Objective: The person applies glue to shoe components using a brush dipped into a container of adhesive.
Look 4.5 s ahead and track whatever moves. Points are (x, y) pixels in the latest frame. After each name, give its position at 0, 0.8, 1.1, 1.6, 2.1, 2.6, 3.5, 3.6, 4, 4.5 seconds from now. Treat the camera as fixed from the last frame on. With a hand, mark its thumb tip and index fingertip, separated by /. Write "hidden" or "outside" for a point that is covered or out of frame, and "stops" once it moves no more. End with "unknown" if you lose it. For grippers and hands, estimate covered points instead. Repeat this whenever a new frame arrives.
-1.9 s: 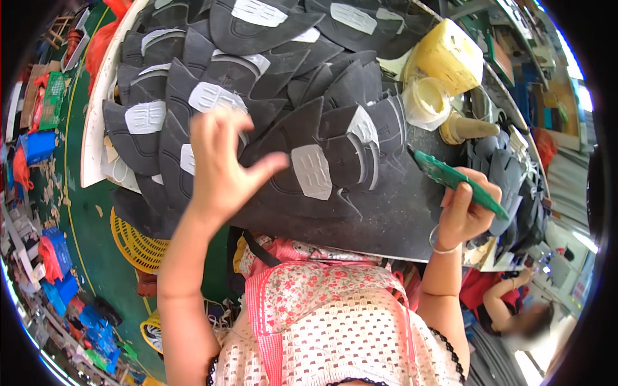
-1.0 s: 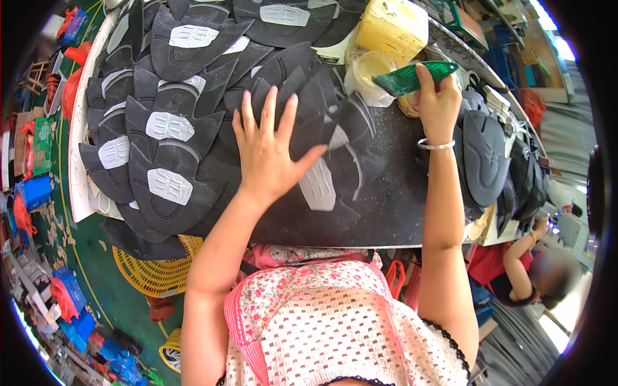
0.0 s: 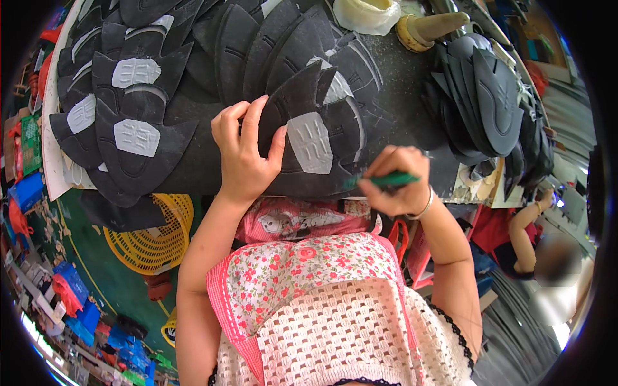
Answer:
green glue brush: (384, 180) (441, 102) (407, 114) (370, 197) (439, 132) (382, 46) (424, 21) outside (414, 17) (368, 27)
black shoe piece with grey patch: (310, 143) (165, 26) stops
black shoe piece with grey patch: hidden (308, 144) (308, 144) (308, 144) (299, 81) outside stops
black shoe piece with grey patch: hidden hidden hidden hidden (340, 96) (340, 96) (340, 96) (330, 100) (154, 82) (156, 76)
left hand: (279, 128)/(265, 99) (113, 58)/(111, 61) (238, 86)/(219, 57) (282, 122)/(268, 92) (248, 70)/(235, 52) (299, 86)/(277, 52) (295, 97)/(278, 74) (297, 98)/(285, 78) (125, 102)/(105, 107) (301, 108)/(292, 70)
right hand: (359, 181)/(380, 177) (433, 90)/(450, 97) (388, 108)/(408, 108) (351, 198)/(370, 191) (428, 122)/(443, 130) (358, 45)/(372, 37) (416, 16)/(426, 24) outside (415, 6)/(423, 20) (355, 23)/(374, 22)

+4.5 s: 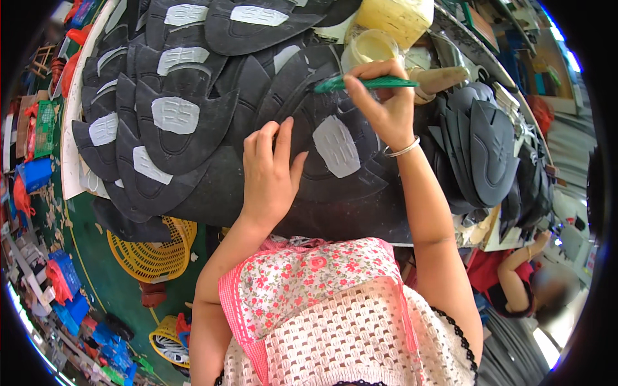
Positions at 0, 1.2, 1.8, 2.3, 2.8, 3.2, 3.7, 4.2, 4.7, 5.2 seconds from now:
green glue brush: (365, 84) (385, 90) (408, 175) (406, 58) (415, 76) (381, 106) (376, 165) (405, 106) (413, 61) (378, 108)
black shoe piece with grey patch: hidden (334, 136) (334, 136) (332, 140) (129, 39) (118, 42) stops
black shoe piece with grey patch: hidden hidden hidden hidden (325, 143) (325, 143) (325, 143) (324, 143) (120, 84) (109, 94)
left hand: (301, 155)/(294, 121) (165, 182)/(141, 175) (305, 142)/(290, 111) (303, 144)/(291, 132) (112, 67)/(100, 78) (291, 126)/(270, 97) (292, 139)/(281, 108) (288, 137)/(282, 120) (91, 120)/(86, 123) (294, 149)/(279, 112)
right hand: (353, 80)/(371, 78) (370, 89)/(386, 85) (393, 172)/(411, 170) (397, 54)/(409, 57) (413, 65)/(421, 73) (365, 108)/(382, 99) (356, 168)/(379, 159) (393, 96)/(406, 104) (410, 49)/(421, 58) (361, 108)/(378, 97)

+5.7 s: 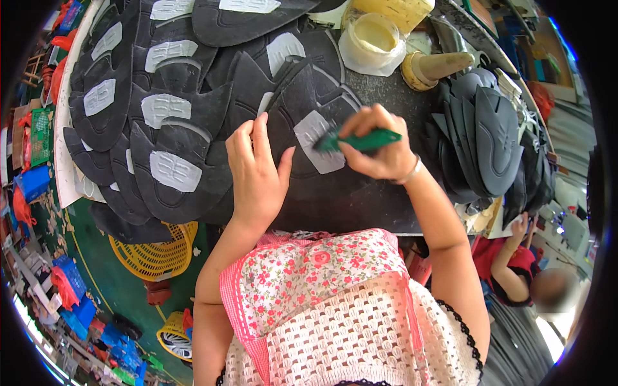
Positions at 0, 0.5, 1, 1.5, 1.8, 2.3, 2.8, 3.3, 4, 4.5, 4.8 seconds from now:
green glue brush: (359, 141) (389, 112) (412, 41) (406, 75) (355, 82) (401, 145) (400, 37) (438, 72) (455, 107) (464, 121) (454, 117)
black shoe piece with grey patch: (319, 142) (319, 142) (217, 113) (98, 142) stops
black shoe piece with grey patch: hidden hidden (321, 132) (321, 132) (321, 132) (321, 132) (319, 128) outside outside stops
black shoe piece with grey patch: hidden hidden hidden (267, 101) (267, 101) (267, 101) (267, 101) (267, 101) (267, 101) (293, 158) (292, 156)
black shoe piece with grey patch: (285, 51) (285, 51) (285, 51) (285, 51) (285, 51) (285, 51) (285, 51) (285, 51) (285, 51) (311, 97) (309, 97)
left hand: (289, 148)/(268, 114) (287, 142)/(265, 114) (192, 134)/(171, 134) (274, 135)/(246, 101) (292, 148)/(276, 112) (292, 143)/(275, 108) (291, 136)/(279, 118) outside (304, 61)/(272, 13) (313, 114)/(295, 55) (300, 69)/(259, 29)
right hand: (342, 148)/(363, 134) (373, 106)/(389, 111) (410, 31)/(423, 39) (395, 69)/(409, 71) (324, 89)/(351, 75) (379, 146)/(402, 144) (391, 34)/(404, 32) (433, 60)/(447, 67) (453, 98)/(462, 111) (466, 113)/(473, 124) (450, 111)/(459, 115)

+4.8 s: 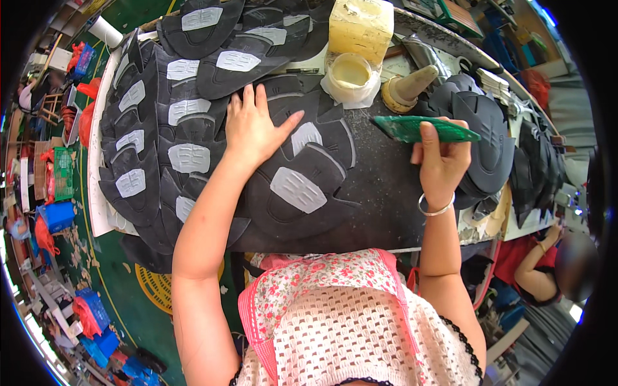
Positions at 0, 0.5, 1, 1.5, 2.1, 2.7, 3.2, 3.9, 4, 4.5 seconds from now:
green glue brush: (425, 129) (395, 135) (407, 139) (345, 158) (398, 241) (416, 151) (391, 70) (377, 239) (392, 234) (407, 166)
black shoe piece with grey patch: (298, 190) (310, 215) (309, 215) (321, 206) (321, 206) (255, 128) (231, 105) stops
black shoe piece with grey patch: (306, 137) (324, 176) (319, 203) (319, 203) (319, 203) (319, 203) (319, 203) (319, 203) (319, 203) (258, 155)
left hand: (296, 114)/(257, 83) (331, 140)/(306, 114) (309, 224)/(273, 179) (298, 200)/(283, 177) (297, 193)/(278, 170) (226, 134)/(207, 130) (305, 200)/(278, 172) (297, 185)/(272, 169) (296, 184)/(273, 169) (211, 161)/(199, 157)
right hand: (419, 125)/(430, 127) (356, 177)/(374, 163) (366, 176)/(373, 156) (339, 153)/(348, 153) (383, 245)/(394, 236) (413, 139)/(420, 142) (389, 59)/(397, 65) (359, 237)/(372, 228) (374, 238)/(391, 230) (389, 157)/(408, 159)

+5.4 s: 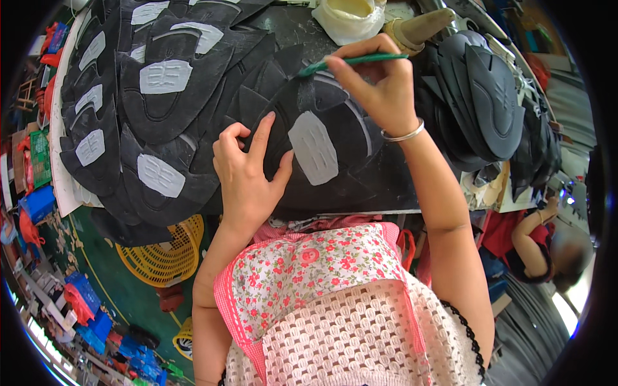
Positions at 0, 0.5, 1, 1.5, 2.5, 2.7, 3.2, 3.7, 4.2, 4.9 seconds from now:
green glue brush: (351, 62) (401, 137) outside (329, 67) (382, 106) (423, 90) (364, 82) (256, 85) (393, 147) outside
black shoe piece with grey patch: (313, 148) (313, 148) (158, 123) (140, 134) stops
black shoe piece with grey patch: hidden hidden (313, 133) (313, 133) (319, 141) (285, 89) outside stops
black shoe piece with grey patch: hidden hidden hidden hidden hidden (289, 157) (289, 157) (289, 157) (289, 157) (228, 66)
left hand: (285, 156)/(274, 115) (284, 154)/(268, 116) (133, 152)/(120, 152) (275, 158)/(245, 129) (275, 158)/(254, 136) (223, 96)/(211, 90) (245, 151)/(211, 136) (258, 167)/(237, 139) (255, 165)/(234, 138) (171, 86)/(154, 73)
right hand: (328, 64)/(347, 56) (386, 131)/(401, 136) outside (311, 75)/(326, 65) (359, 107)/(378, 101) (407, 81)/(423, 85) (338, 82)/(360, 77) (244, 105)/(259, 79) (377, 158)/(391, 145) outside

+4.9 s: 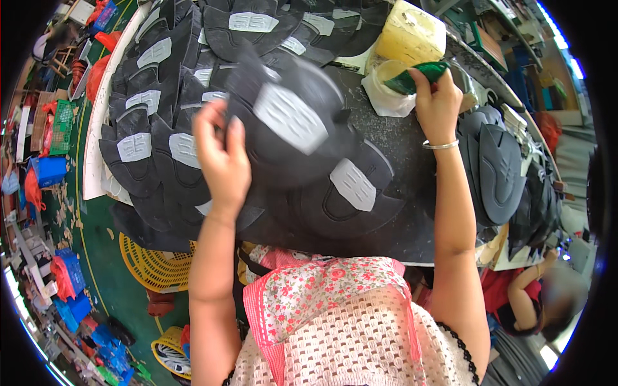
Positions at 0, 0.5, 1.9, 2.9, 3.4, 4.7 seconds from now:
green glue brush: (417, 77) (401, 133) (413, 72) (403, 201) (423, 112) (406, 213)
black shoe piece with grey patch: (291, 118) (209, 51) stops
black shoe piece with grey patch: (352, 184) (352, 184) (312, 153) (171, 99) stops
black shoe piece with grey patch: hidden hidden (354, 199) (354, 199) (345, 182) (311, 51)
left hand: (236, 119)/(223, 103) (279, 143)/(257, 124) (276, 160)/(262, 160) (316, 194)/(312, 170) (308, 189)/(294, 163) (315, 185)/(299, 156)
right hand: (411, 69)/(423, 71) (389, 135)/(399, 129) (410, 60)/(424, 64) (390, 207)/(403, 196) (408, 104)/(423, 106) (393, 221)/(407, 210)

